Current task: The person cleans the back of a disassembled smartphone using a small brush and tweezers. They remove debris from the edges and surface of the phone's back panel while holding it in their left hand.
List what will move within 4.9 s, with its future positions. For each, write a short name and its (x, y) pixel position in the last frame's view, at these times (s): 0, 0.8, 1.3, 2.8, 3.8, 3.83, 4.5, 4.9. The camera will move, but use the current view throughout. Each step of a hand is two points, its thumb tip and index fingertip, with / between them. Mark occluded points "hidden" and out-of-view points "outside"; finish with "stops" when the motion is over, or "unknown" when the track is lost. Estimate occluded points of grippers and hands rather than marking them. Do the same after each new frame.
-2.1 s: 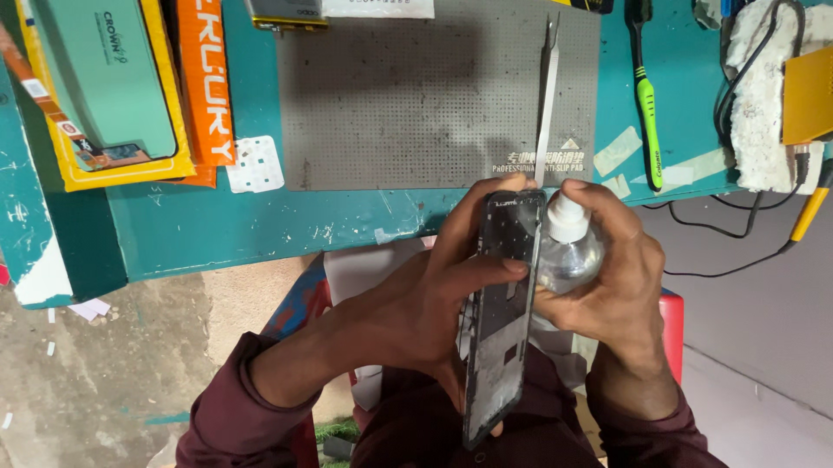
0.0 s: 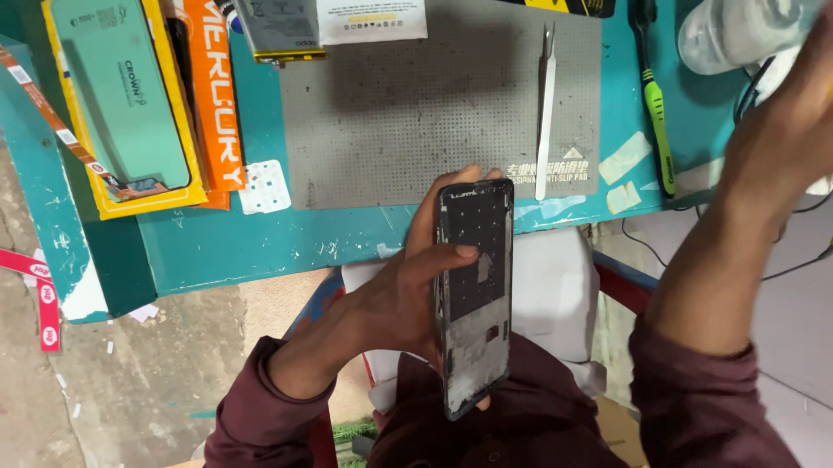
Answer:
black disassembled smartphone: (475, 294) (473, 289) (450, 218) stops
long metal tweezers: (547, 112) (641, 121) (624, 149) (527, 71) (525, 79) (528, 79) (521, 81) (521, 88)
left hand: (475, 399)/(473, 254) (481, 389)/(462, 238) (462, 307)/(460, 168) (475, 310)/(440, 168) (480, 313)/(446, 163) (480, 313)/(446, 162) (474, 307)/(439, 160) (474, 306)/(441, 160)
right hand: (814, 39)/(821, 2) (655, 126)/(656, 112) (545, 158)/(544, 132) (459, 126)/(479, 98) (460, 131)/(477, 109) (459, 130)/(477, 106) (458, 126)/(478, 106) (456, 134)/(475, 115)

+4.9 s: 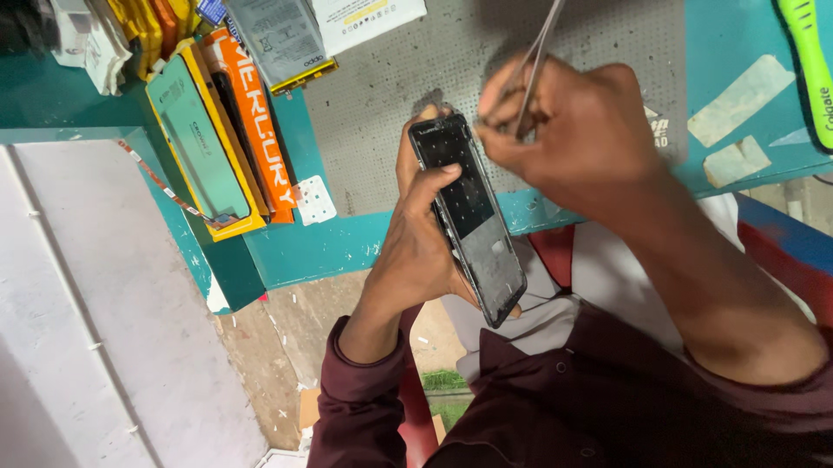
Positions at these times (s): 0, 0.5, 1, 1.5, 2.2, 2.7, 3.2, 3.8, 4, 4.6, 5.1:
long metal tweezers: (536, 62) (548, 77) (535, 51) (545, 54) (544, 45) (553, 37) (542, 30) (542, 30) (536, 21) (537, 20) (552, 71)
left hand: (517, 311)/(450, 164) (517, 302)/(448, 166) (515, 257)/(444, 163) (521, 281)/(451, 163) (521, 300)/(450, 155) (521, 308)/(457, 164) (519, 294)/(454, 160) (530, 283)/(459, 160) (524, 298)/(454, 159) (525, 304)/(453, 153) (526, 308)/(461, 157)
right hand: (474, 128)/(492, 102) (480, 144)/(491, 116) (486, 134)/(496, 108) (482, 129)/(500, 107) (485, 122)/(501, 100) (476, 110)/(492, 81) (472, 99)/(485, 75) (473, 99)/(486, 72) (473, 98)/(485, 70) (478, 98)/(490, 71) (484, 128)/(498, 103)

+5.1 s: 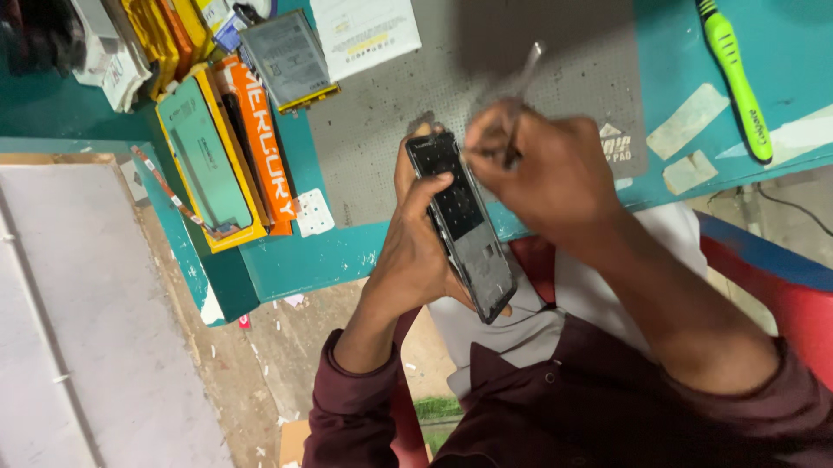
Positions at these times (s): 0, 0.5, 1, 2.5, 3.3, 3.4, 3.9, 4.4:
black disassembled smartphone: (461, 225) (460, 220) (464, 223) (445, 299) (465, 346) (468, 347) (479, 339) (483, 326)
long metal tweezers: (518, 101) (515, 79) (527, 96) (482, 120) stops
green and black toothbrush: (729, 62) (729, 62) (729, 62) (727, 159) (585, 382) (580, 381) (560, 368) (556, 338)
left hand: (506, 313)/(444, 173) (509, 309)/(443, 172) (512, 272)/(447, 173) (499, 378)/(398, 283) (506, 423)/(433, 382) (505, 420)/(438, 389) (504, 419)/(467, 378) (502, 413)/(472, 349)
right hand: (464, 149)/(475, 128) (468, 149)/(474, 129) (472, 153)/(483, 137) (769, 180)/(721, 100) (563, 328)/(562, 300) (563, 331)/(558, 301) (540, 306)/(537, 278) (532, 283)/(526, 248)

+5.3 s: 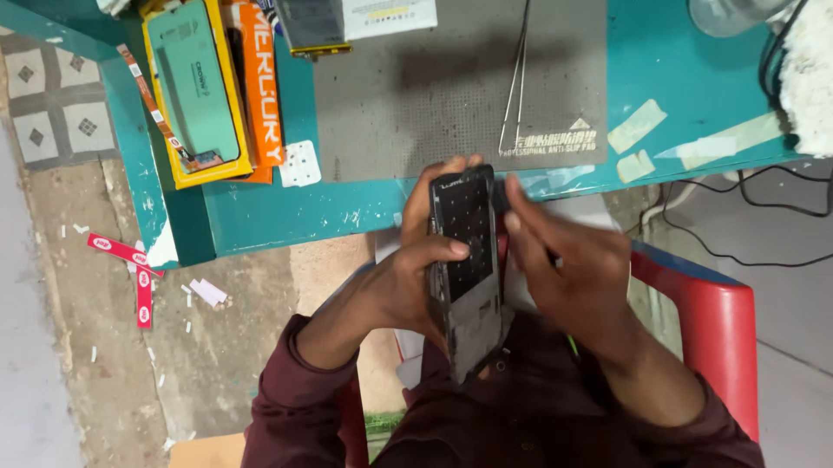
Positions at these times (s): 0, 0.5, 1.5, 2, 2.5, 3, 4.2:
black disassembled smartphone: (467, 269) (458, 256) (432, 298) (455, 300) (449, 303) (439, 315) (463, 309)
green and black toothbrush: (544, 266) (545, 316) (617, 235) (597, 208) (582, 212) (594, 213) (687, 176)
left hand: (477, 368)/(455, 248) (485, 343)/(450, 239) (475, 411)/(380, 317) (475, 417)/(426, 314) (485, 420)/(417, 305) (459, 424)/(384, 265) (466, 420)/(447, 252)
right hand: (511, 232)/(508, 189) (502, 264)/(504, 224) (581, 207)/(598, 188) (577, 215)/(586, 186) (548, 226)/(557, 205) (537, 172)/(551, 198) (655, 135)/(649, 159)

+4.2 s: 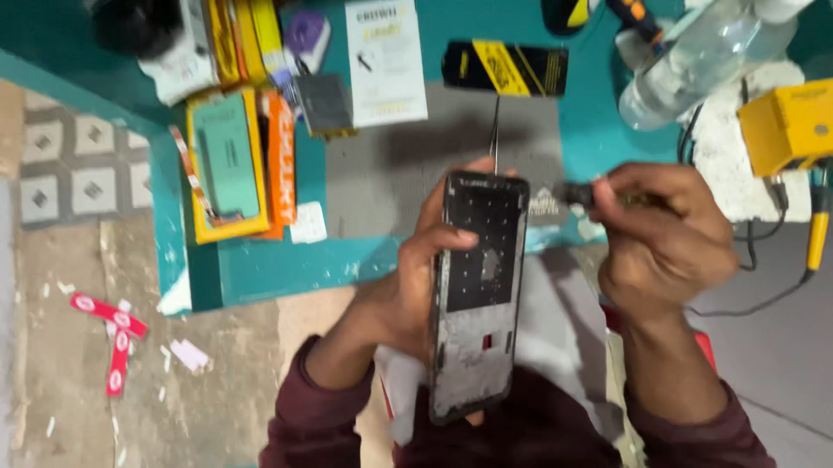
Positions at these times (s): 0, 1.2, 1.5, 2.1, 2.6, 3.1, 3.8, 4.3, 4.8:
black disassembled smartphone: (478, 294) (439, 318) (437, 311) (452, 307) (454, 301) (464, 289) (463, 299) (473, 309) (469, 305)
green and black toothbrush: (635, 199) (641, 146) (641, 134) (625, 199) (591, 229) (580, 233) (620, 230) (611, 200) (591, 205)
left hand: (479, 402)/(470, 237) (395, 407)/(451, 252) (441, 383)/(451, 252) (412, 402)/(451, 244) (419, 403)/(452, 233) (448, 392)/(450, 233) (454, 417)/(441, 247) (446, 420)/(456, 273) (446, 421)/(448, 272)
right hand: (609, 171)/(607, 188) (565, 206)/(566, 219) (563, 203)/(564, 212) (567, 206)/(578, 223) (556, 208)/(558, 222) (540, 233)/(542, 240) (587, 229)/(591, 229) (576, 191)/(572, 196) (553, 209)/(555, 217)

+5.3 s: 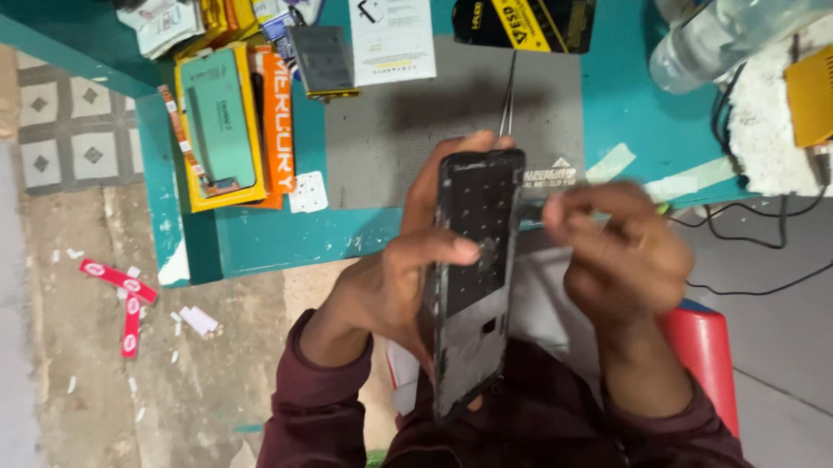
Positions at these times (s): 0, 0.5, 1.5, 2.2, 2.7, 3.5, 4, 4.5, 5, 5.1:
black disassembled smartphone: (476, 281) (459, 272) (390, 205) (423, 211) (424, 244) (426, 247) (424, 244) (428, 228) (397, 229) (391, 230)
green and black toothbrush: (596, 211) (584, 240) (597, 268) (579, 269) (569, 306) (570, 305) (572, 307) (592, 323) (601, 313) (601, 313)
left hand: (451, 403)/(453, 252) (461, 375)/(437, 232) (458, 296)/(345, 168) (506, 280)/(401, 202) (371, 240)/(354, 108) (369, 239)/(359, 111) (360, 229)/(360, 108) (366, 210)/(355, 95) (355, 271)/(282, 138) (348, 276)/(270, 146)
right hand: (554, 220)/(554, 229) (537, 236)/(537, 245) (564, 273)/(563, 278) (553, 259)/(563, 244) (557, 262)/(568, 244) (559, 262)/(569, 241) (562, 261)/(572, 242) (579, 271)/(596, 251) (596, 260)/(609, 235) (597, 259)/(608, 235)

